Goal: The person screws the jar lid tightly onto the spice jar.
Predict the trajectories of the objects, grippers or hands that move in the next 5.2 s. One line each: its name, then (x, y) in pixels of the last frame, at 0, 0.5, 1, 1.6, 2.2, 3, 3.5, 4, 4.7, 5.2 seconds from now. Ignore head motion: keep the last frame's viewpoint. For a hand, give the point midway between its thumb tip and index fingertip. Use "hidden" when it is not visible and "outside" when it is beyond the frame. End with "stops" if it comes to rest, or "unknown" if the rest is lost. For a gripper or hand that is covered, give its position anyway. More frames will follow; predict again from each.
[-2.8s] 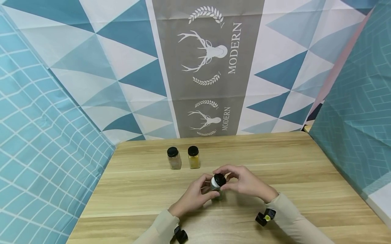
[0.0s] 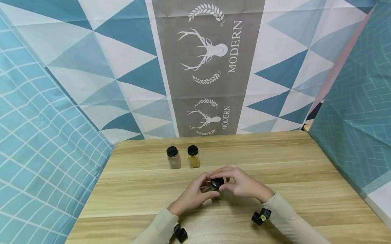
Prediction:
right hand: (211, 185) (211, 185) (212, 184) (219, 184) (212, 182) stops

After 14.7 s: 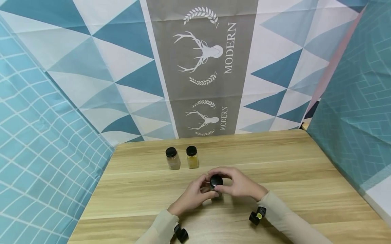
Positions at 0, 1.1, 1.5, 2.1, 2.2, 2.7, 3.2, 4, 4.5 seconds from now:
glass spice jar with dark contents: (216, 192) (216, 192) (215, 192) (216, 193) (217, 193) (217, 193) (217, 193) (216, 190) (216, 184)
left hand: (214, 189) (213, 190) (214, 187) (214, 188) (213, 189) (214, 190) (213, 190) (214, 188) (214, 181)

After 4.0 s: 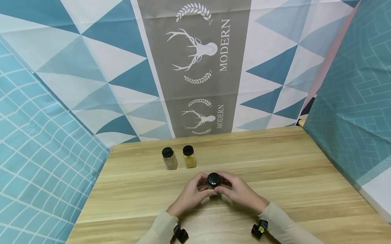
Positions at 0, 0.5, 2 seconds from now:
black jar lid: (214, 179) (214, 173) (211, 153)
glass spice jar with dark contents: (214, 190) (214, 183) (211, 162)
left hand: (211, 188) (211, 181) (208, 158)
right hand: (209, 185) (210, 177) (208, 155)

